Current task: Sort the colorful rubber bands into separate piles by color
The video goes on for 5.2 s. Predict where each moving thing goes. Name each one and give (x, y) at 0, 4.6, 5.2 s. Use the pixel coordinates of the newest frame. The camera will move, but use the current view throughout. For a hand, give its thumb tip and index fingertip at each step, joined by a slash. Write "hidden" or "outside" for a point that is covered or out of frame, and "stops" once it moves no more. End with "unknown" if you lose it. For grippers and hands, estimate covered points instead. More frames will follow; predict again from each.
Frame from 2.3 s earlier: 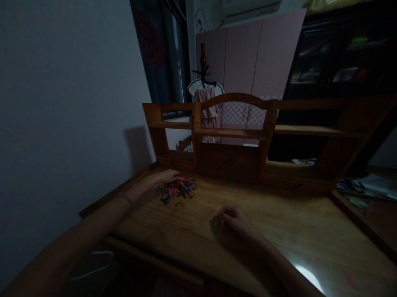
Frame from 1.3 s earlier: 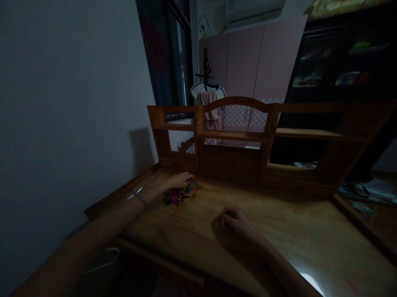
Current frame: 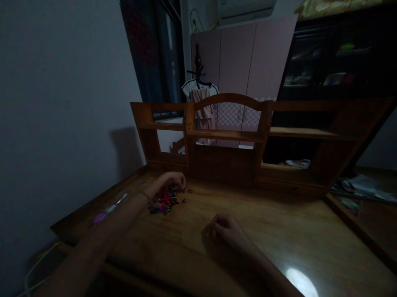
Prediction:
clear bottle with purple cap: (110, 210) (124, 210) (113, 207)
left hand: (186, 186)/(184, 184) (126, 213)/(121, 205) (123, 203)/(119, 196)
right hand: (214, 226)/(210, 231) (161, 185)/(165, 184) (164, 202)/(158, 192)

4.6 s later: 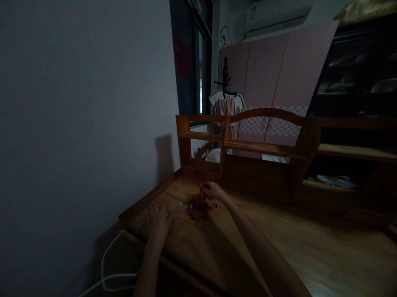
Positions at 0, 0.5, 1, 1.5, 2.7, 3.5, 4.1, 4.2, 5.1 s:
clear bottle with purple cap: (169, 210) (164, 207) (160, 211) stops
left hand: (173, 213)/(168, 205) (174, 204)/(171, 197) (196, 199)/(190, 194) (199, 197)/(200, 193) (202, 189)/(201, 190) (201, 189)/(199, 193) (207, 192)/(205, 194) (207, 194)/(204, 196) (201, 200)/(198, 199)
right hand: (201, 191)/(203, 191) (203, 207)/(196, 197) (204, 197)/(199, 187) (203, 197)/(205, 196) (203, 192)/(201, 186) (204, 192)/(205, 192) (203, 194)/(205, 195) stops

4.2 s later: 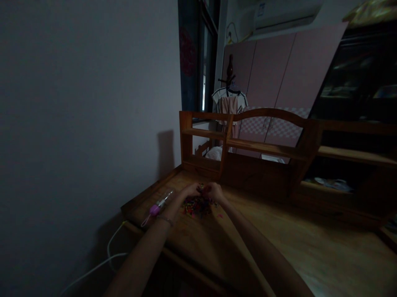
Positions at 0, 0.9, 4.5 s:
pile of colorful rubber bands: (198, 204) (200, 202) (207, 201)
left hand: (208, 190)/(205, 192) (201, 196)/(198, 195) (205, 179)/(209, 188)
right hand: (203, 192)/(204, 191) (204, 192)/(206, 192) (324, 229)/(317, 224)

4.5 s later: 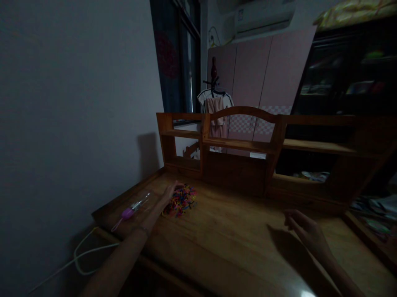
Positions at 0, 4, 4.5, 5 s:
pile of colorful rubber bands: (181, 200) (236, 229) stops
left hand: (178, 178)/(184, 187) (197, 192)/(198, 196) unknown
right hand: (287, 217)/(283, 213) (278, 226)/(273, 223) stops

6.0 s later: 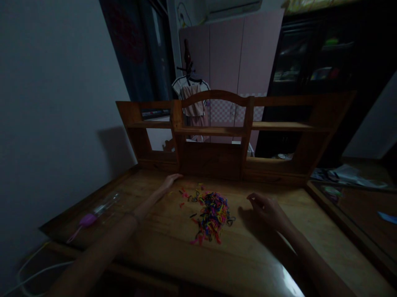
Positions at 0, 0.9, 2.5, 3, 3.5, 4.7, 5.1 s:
pile of colorful rubber bands: (212, 215) hidden (208, 218) (205, 224) stops
clear bottle with purple cap: (99, 212) (99, 212) (99, 212) (99, 212) (96, 211) (242, 189) (242, 195)
right hand: (254, 202)/(248, 201) (253, 203)/(248, 201) (232, 205)/(224, 203) (208, 199)/(209, 206) (186, 191)/(185, 192) (241, 194)/(242, 187) (243, 195)/(244, 191)

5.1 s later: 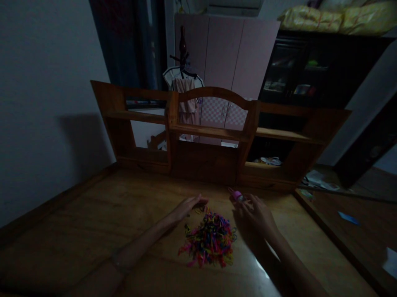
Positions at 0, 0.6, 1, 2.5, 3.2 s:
pile of colorful rubber bands: (211, 238) (210, 238) (212, 241) (228, 250) (225, 255)
left hand: (201, 195)/(209, 201) (209, 204)/(218, 207) (215, 215)/(225, 221) (222, 225)/(226, 218) outside/(213, 222)
right hand: (243, 203)/(243, 199) (238, 208)/(238, 200) (243, 211)/(239, 197) (236, 217)/(224, 217) (234, 217)/(222, 219)

